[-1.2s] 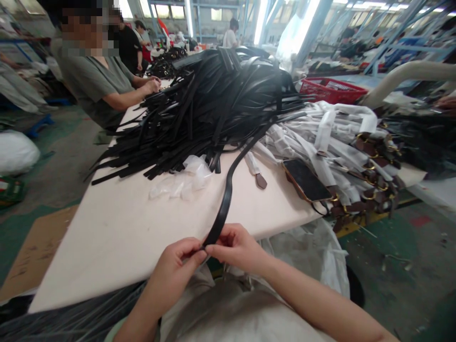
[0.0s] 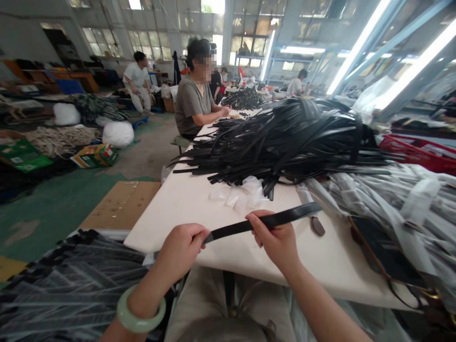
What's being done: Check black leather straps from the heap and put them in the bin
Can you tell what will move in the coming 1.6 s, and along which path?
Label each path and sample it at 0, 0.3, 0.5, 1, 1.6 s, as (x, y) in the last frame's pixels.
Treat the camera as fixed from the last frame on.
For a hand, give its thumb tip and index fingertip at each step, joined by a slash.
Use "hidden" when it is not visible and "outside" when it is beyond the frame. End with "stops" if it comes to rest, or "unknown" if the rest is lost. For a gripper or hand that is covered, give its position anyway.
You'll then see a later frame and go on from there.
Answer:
black leather strap: (276, 219) (277, 218) (282, 221) (295, 232) (297, 216)
small translucent plastic sleeve: (208, 237) (208, 241) (212, 234) (215, 231) (223, 234)
left hand: (209, 231)/(207, 247) (212, 232)/(209, 248) (215, 227)/(213, 242) (215, 230)/(209, 235) (239, 250)/(225, 240)
right hand: (251, 216)/(248, 219) (257, 212)/(252, 217) (260, 211)/(255, 216) (276, 216)/(271, 228) (255, 229)/(255, 222)

